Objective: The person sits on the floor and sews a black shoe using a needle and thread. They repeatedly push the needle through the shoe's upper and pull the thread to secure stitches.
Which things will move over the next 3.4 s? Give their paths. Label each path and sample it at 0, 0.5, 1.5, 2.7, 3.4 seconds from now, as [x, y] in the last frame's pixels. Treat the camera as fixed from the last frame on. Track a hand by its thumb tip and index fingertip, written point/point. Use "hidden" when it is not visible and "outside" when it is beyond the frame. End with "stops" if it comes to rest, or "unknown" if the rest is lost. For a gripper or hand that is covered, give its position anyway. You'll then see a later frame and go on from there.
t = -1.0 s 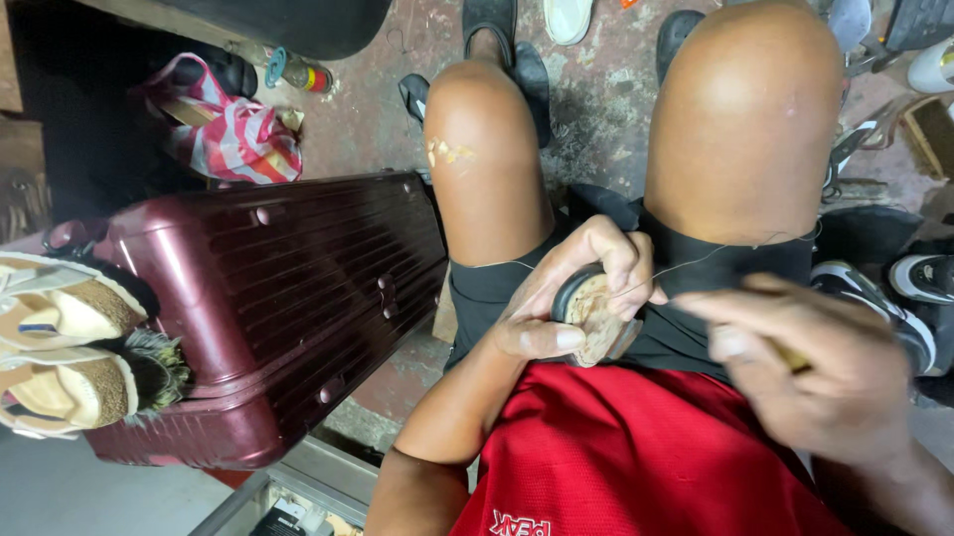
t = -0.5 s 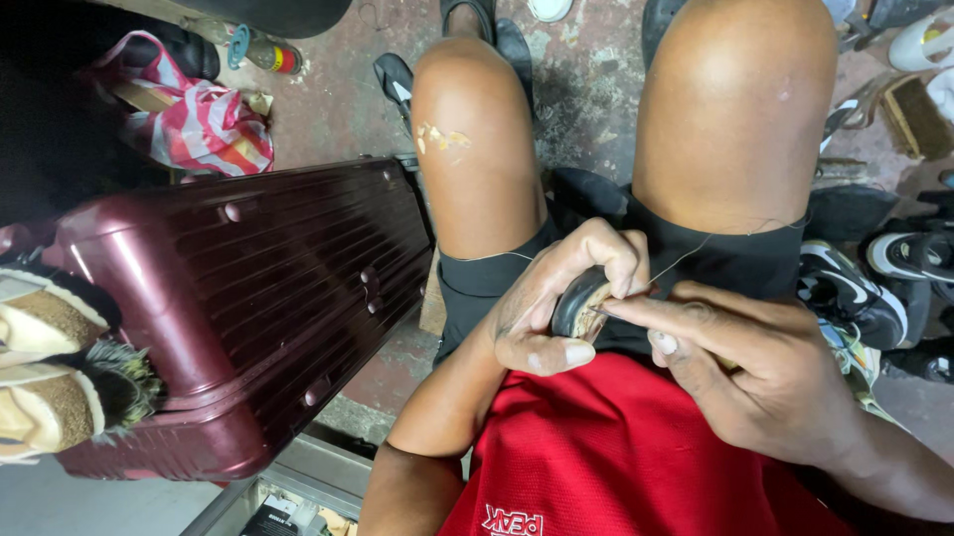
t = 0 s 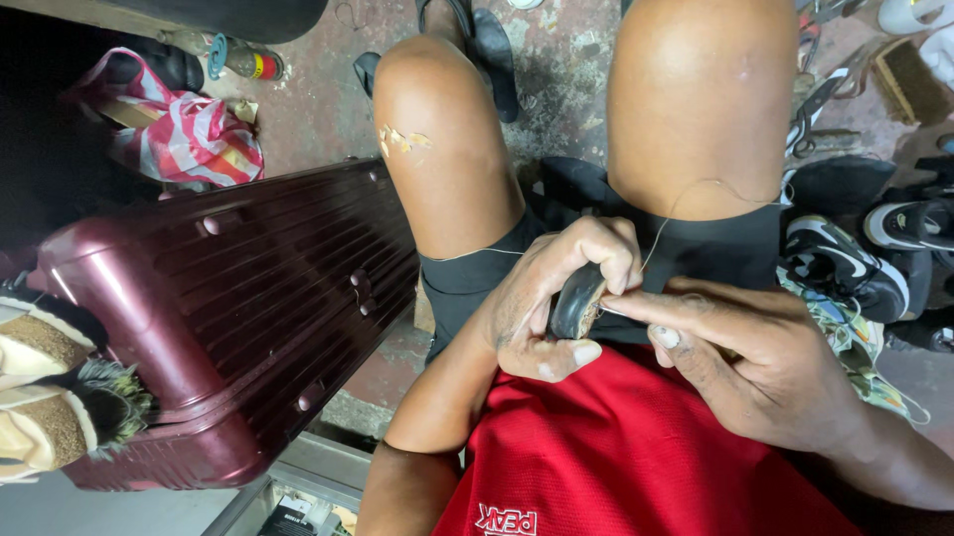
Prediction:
black shoe: [578, 302] [668, 320] [660, 305] [640, 281] [642, 298]
thin pale sewing thread: [651, 250] [542, 252] [559, 265] [544, 258] [520, 275]
left hand: [587, 356]/[610, 282] [701, 363]/[707, 297] [711, 372]/[741, 323] [717, 357]/[732, 309] [617, 303]/[605, 297]
right hand: [657, 331]/[626, 289] [775, 367]/[715, 320] [797, 413]/[748, 346] [781, 376]/[729, 325] [779, 360]/[746, 331]

